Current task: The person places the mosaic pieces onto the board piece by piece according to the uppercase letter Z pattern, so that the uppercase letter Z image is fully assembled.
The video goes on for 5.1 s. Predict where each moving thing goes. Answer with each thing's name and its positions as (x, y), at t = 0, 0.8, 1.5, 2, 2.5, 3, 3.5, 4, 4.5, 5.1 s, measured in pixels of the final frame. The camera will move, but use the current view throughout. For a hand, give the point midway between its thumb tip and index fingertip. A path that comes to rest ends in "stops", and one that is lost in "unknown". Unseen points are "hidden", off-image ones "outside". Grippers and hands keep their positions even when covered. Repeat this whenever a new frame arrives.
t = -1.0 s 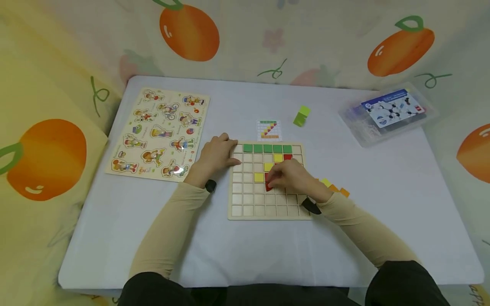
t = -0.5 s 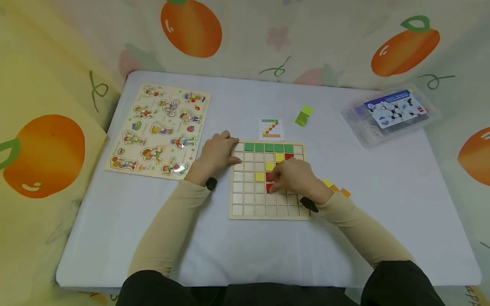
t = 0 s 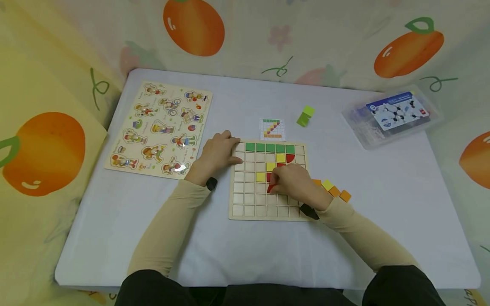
red quarter-circle tile: (271, 188) (260, 188) stops
yellow square tile: (327, 184) (327, 184) (327, 184) (327, 184) (319, 172) (269, 171) (249, 187) stops
right hand: (267, 189) (252, 188) (299, 175) (322, 184) (315, 173) (266, 170) (244, 185) (249, 182) (299, 178) (314, 181)

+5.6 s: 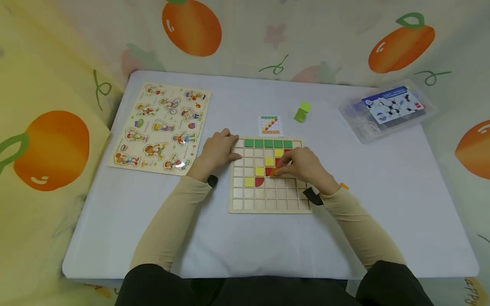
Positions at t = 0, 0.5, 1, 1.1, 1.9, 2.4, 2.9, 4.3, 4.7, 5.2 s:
orange square tile: (274, 172) (249, 193) stops
orange square tile: (323, 187) (323, 187) (323, 187) (323, 187) (323, 187) (321, 187) (290, 171) (260, 193) stops
right hand: (272, 172) (246, 191) (244, 191) (244, 192) (313, 179) (314, 185) (284, 167) (265, 183) (304, 178) (328, 184)

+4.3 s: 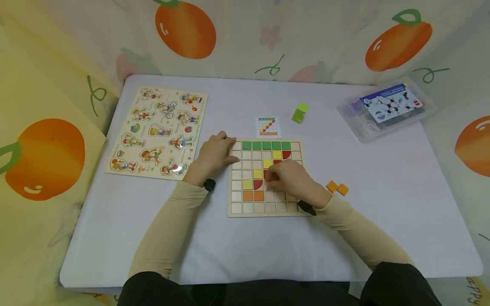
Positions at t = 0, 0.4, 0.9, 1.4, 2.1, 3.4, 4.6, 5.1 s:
orange square tile: (332, 186) (332, 186) (332, 186) (326, 182) (277, 186) (270, 196) stops
orange square tile: (342, 190) (342, 190) (342, 190) (342, 190) (342, 190) hidden (321, 175) (280, 191)
right hand: (264, 185) (303, 180) (327, 185) (323, 181) (275, 185) (296, 181) (318, 174) (277, 189)

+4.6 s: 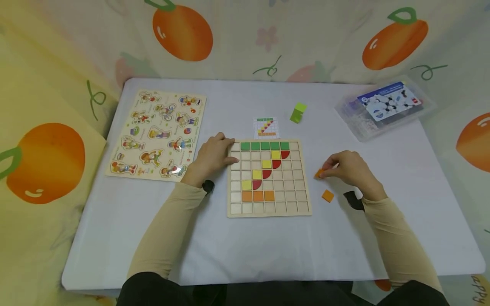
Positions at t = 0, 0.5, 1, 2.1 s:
orange square tile: (319, 174) (279, 191) stops
right hand: (317, 174) (276, 189) (275, 196) (321, 197)

